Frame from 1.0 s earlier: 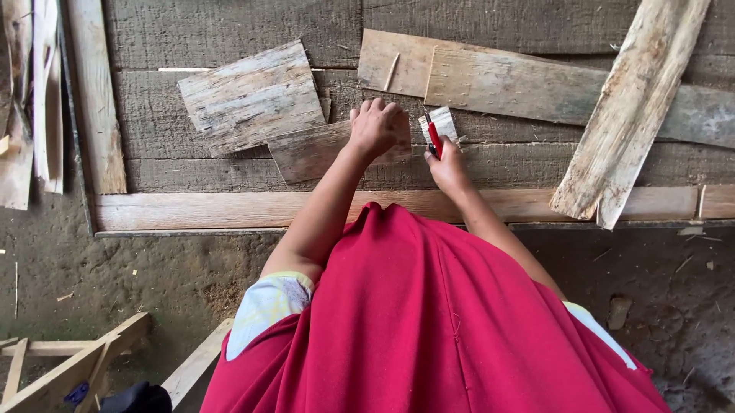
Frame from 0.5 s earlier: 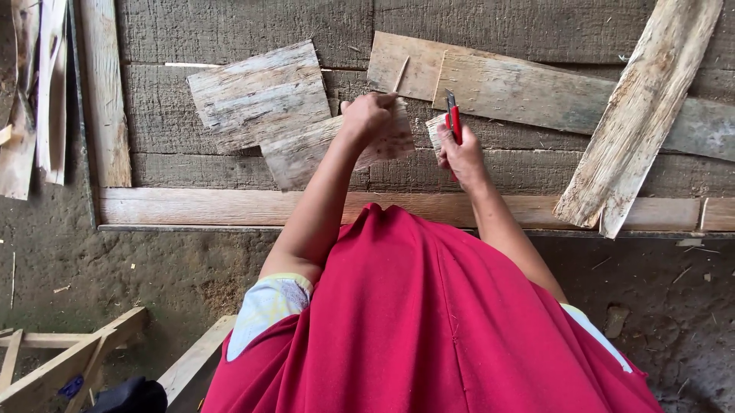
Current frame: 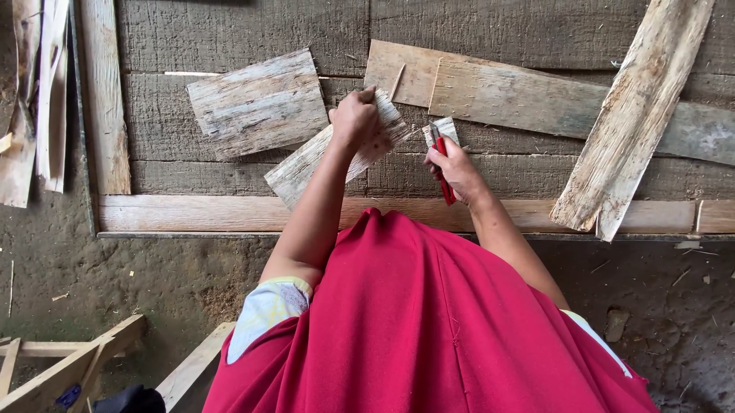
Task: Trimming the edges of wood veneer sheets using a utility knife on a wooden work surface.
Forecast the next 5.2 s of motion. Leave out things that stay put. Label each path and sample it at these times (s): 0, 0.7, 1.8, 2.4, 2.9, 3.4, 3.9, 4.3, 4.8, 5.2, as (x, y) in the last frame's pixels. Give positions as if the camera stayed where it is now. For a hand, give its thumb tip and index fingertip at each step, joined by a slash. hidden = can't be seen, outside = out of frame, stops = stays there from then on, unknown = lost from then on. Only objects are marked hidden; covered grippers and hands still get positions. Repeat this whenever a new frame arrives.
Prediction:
red utility knife: (442, 164) (441, 168) (438, 136) (420, 126) (410, 127) (409, 122) (411, 116) (405, 113) (417, 83) (450, 58)
rectangular pale veneer sheet: (336, 150) (339, 148) (359, 102) (338, 104) (330, 103) (325, 93) (330, 79) (322, 84) (330, 61) (367, 5)
left hand: (372, 98)/(377, 87) (373, 97)/(377, 83) (359, 122)/(354, 90) (352, 128)/(337, 101) (353, 131)/(336, 102) (350, 128)/(334, 96) (348, 128)/(329, 95) (347, 126)/(327, 94) (294, 109)/(263, 66) (282, 63)/(245, 28)
right hand: (429, 150)/(429, 139) (427, 139)/(420, 128) (419, 121)/(432, 108) (400, 115)/(413, 98) (391, 114)/(405, 99) (391, 107)/(404, 93) (394, 100)/(407, 87) (388, 99)/(399, 83) (400, 65)/(413, 47) (438, 34)/(454, 18)

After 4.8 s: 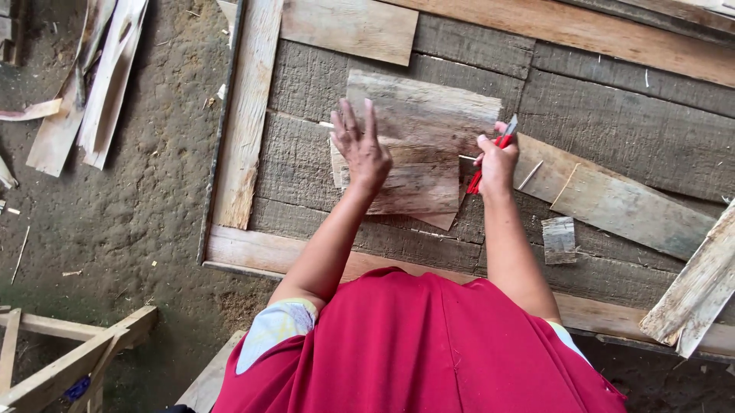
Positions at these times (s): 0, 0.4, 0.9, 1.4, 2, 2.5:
red utility knife: (493, 155) (528, 143) (531, 121) (539, 98) stops
rectangular pale veneer sheet: (423, 112) (469, 79) (465, 59) (463, 53) stops
left hand: (376, 141)/(368, 99) (383, 102)/(368, 66) (382, 51)/(382, 13) (388, 48)/(392, 17) stops
right hand: (483, 135)/(498, 124) (524, 121)/(542, 113) (526, 98)/(543, 88) (520, 94)/(540, 83) stops

